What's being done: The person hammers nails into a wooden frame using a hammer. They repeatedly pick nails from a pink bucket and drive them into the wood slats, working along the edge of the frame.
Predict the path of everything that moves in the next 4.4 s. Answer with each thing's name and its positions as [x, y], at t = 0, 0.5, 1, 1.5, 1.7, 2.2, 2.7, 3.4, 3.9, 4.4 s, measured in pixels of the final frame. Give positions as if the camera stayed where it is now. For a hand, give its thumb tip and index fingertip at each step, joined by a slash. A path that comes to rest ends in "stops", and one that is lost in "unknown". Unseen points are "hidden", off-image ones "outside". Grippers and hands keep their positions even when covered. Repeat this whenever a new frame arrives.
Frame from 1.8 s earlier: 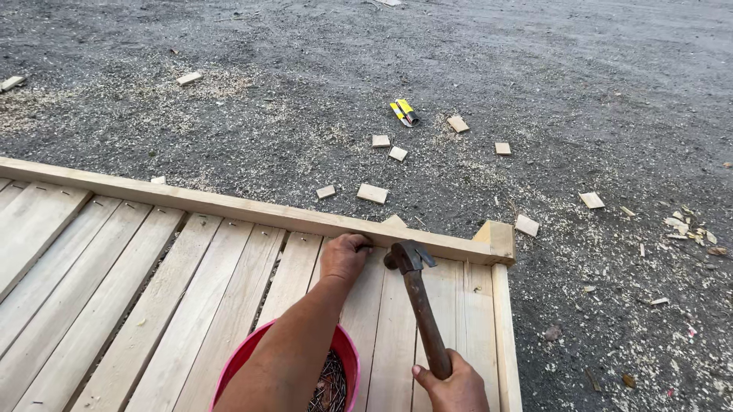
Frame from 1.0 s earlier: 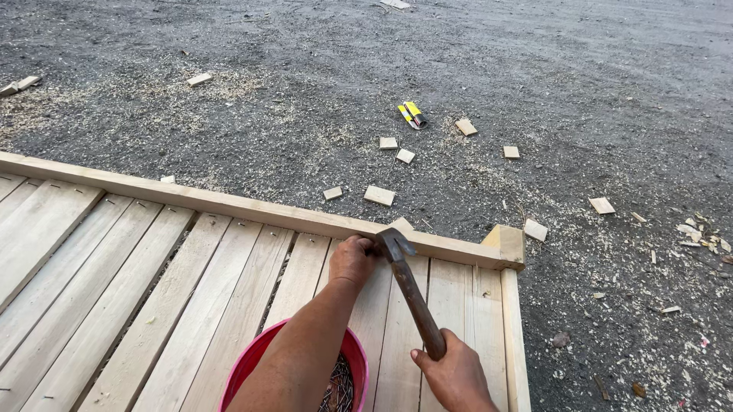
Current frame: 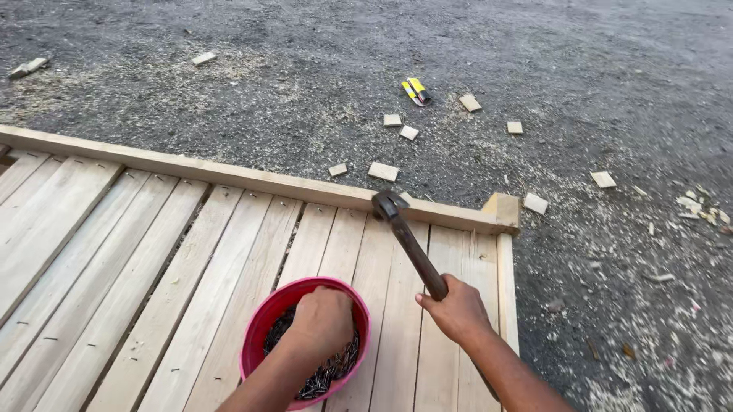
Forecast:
claw hammer with wooden handle: [420, 263] [418, 260] [425, 259] [448, 268] [454, 275] [466, 277] [464, 276] [468, 283] [483, 284] [463, 279]
pink bucket of nails: [305, 342] [323, 275] [317, 283] stops
small metal nail: hidden hidden hidden hidden hidden [339, 247] [405, 237] stops
left hand: [343, 320]/[337, 312] [325, 280]/[332, 262] [318, 288]/[329, 275] [337, 264]/[341, 258] [332, 267]/[336, 249] [340, 242]/[340, 237] [404, 228]/[404, 221] [403, 224]/[403, 222] [407, 230]/[405, 225] [405, 232]/[407, 225]
right hand: [417, 296]/[433, 295] [410, 293]/[428, 291] [410, 289]/[426, 289] [446, 302]/[463, 303] [460, 308]/[472, 303] [484, 316]/[485, 312] [482, 317]/[487, 308] [479, 326]/[491, 322] [487, 331]/[499, 325] [465, 316]/[477, 309]

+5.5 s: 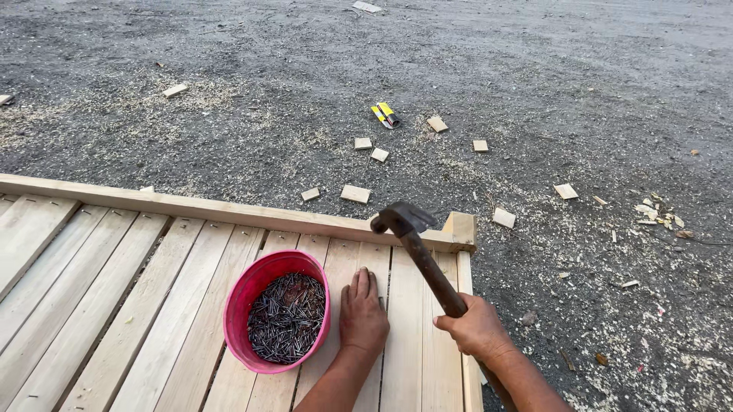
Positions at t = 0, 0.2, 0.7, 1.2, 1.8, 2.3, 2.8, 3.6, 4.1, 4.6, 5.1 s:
claw hammer with wooden handle: [436, 280] [443, 280] [436, 300] [419, 305] [413, 310] [422, 308] [422, 296] [411, 302] [408, 297] [408, 307] [413, 313]
left hand: [376, 300]/[368, 271] [380, 280]/[369, 268] [369, 302]/[364, 271] [364, 298]/[362, 269] [367, 293]/[367, 265] [366, 294]/[367, 262] [373, 296]/[369, 263] [373, 294]/[369, 263] [372, 296]/[369, 264] [352, 254]/[359, 246] [317, 301]/[331, 292]
right hand: [434, 320]/[446, 316] [437, 323]/[449, 322] [420, 335]/[429, 344] [404, 348]/[413, 357] [388, 330]/[397, 339] [400, 334]/[405, 340] [400, 332]/[413, 337] [398, 333]/[412, 336] stops

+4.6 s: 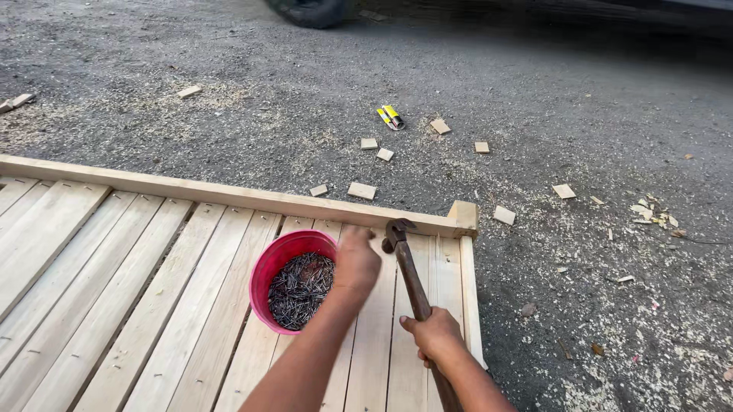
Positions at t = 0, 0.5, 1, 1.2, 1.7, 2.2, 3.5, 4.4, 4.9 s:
claw hammer with wooden handle: [416, 292] [421, 296] [429, 299] [430, 300] [461, 294] [468, 296] [461, 301] [456, 289] [453, 291]
small metal nail: hidden hidden [323, 259] [319, 259] [329, 235] [403, 246] [409, 241] hidden hidden
left hand: [365, 241]/[370, 234] [331, 286]/[342, 278] [325, 260]/[327, 254] [323, 262]/[320, 252] [329, 233]/[330, 229] [408, 238]/[407, 235] [410, 238]/[409, 233] [404, 257]/[409, 256] [404, 258]/[412, 255]
right hand: [401, 318]/[418, 327] [403, 317]/[420, 323] [410, 319]/[428, 326] [410, 318]/[427, 326] [450, 319]/[466, 320] [457, 326]/[469, 326] [452, 334]/[466, 336] [446, 320]/[459, 320] [450, 322]/[463, 321]

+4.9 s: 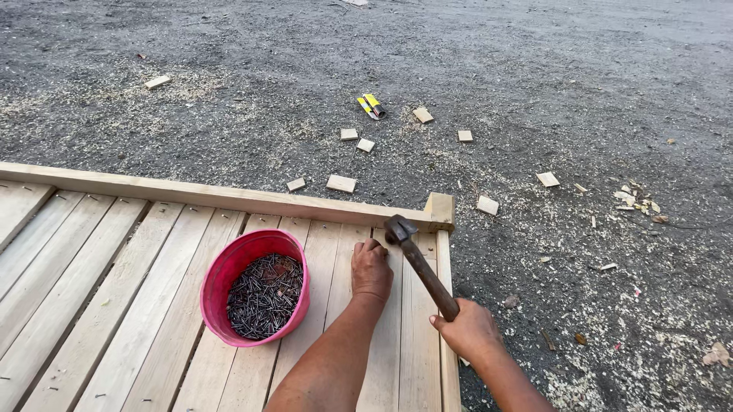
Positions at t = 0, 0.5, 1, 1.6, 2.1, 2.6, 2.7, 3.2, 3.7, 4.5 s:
claw hammer with wooden handle: [434, 286] [464, 290] [460, 299] [459, 301] [457, 303] [460, 304] [459, 304] [460, 302] [461, 302] [466, 304]
small metal nail: hidden hidden hidden hidden hidden hidden hidden [313, 274] [298, 259] [340, 231]
left hand: [383, 253]/[391, 249] [378, 245]/[383, 242] [299, 274]/[301, 264] [306, 283]/[295, 261] [310, 280]/[317, 270] [307, 285]/[312, 253] [307, 294]/[320, 264] [310, 280]/[313, 271] [294, 255]/[297, 249] [342, 229]/[344, 219]
right hand: [431, 318]/[445, 317] [453, 316]/[468, 325] [442, 317]/[456, 334] [441, 321]/[454, 336] [442, 325]/[458, 339] [444, 327]/[457, 340] [445, 327]/[457, 343] [445, 328]/[457, 343] [446, 328]/[458, 345] [450, 323]/[463, 333]

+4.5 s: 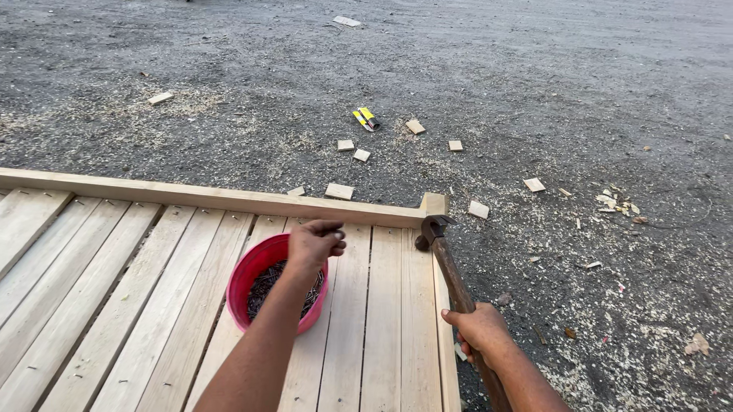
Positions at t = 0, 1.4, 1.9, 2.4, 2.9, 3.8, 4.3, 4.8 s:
claw hammer with wooden handle: [459, 296] [462, 296] [455, 295] [453, 291] [460, 285] [460, 288] [451, 294] [435, 300]
small metal nail: [341, 230] [414, 240] [412, 241] [408, 239] [408, 239] [408, 239] hidden hidden
left hand: [343, 229]/[344, 220] [414, 239]/[414, 235] [409, 238]/[411, 236] [409, 249]/[409, 249] [408, 248]/[411, 247] [407, 250]/[412, 249] [409, 260]/[414, 252] [305, 245]/[302, 243]
right hand: [445, 315]/[457, 325] [454, 325]/[467, 331] [447, 323]/[460, 324] [445, 319]/[457, 324] [447, 316]/[460, 323] [447, 318]/[458, 324] [443, 318]/[457, 325] [420, 319]/[438, 328]

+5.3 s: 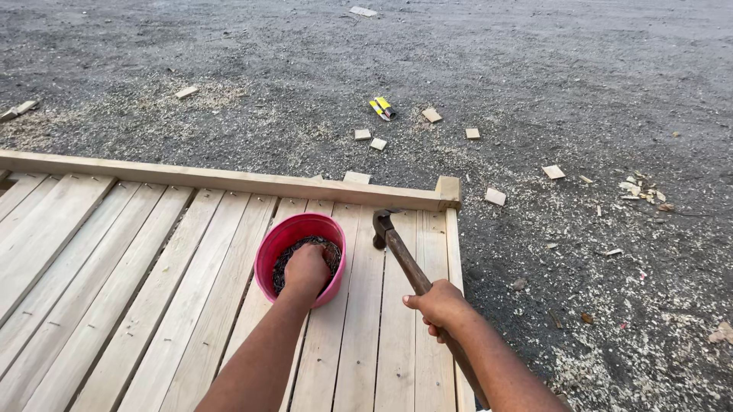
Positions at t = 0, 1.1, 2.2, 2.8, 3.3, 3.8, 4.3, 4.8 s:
claw hammer with wooden handle: [421, 285] [408, 277] [444, 223] [338, 357] outside outside outside outside
pink bucket of nails: [300, 261] [306, 258] [336, 236] outside outside outside outside hidden
left hand: [320, 261]/[326, 253] [285, 267]/[286, 258] [303, 270]/[300, 269] outside outside outside outside outside
right hand: [405, 300]/[424, 309] [392, 298]/[409, 305] [443, 246]/[462, 253] [345, 404]/[381, 388] outside outside outside outside

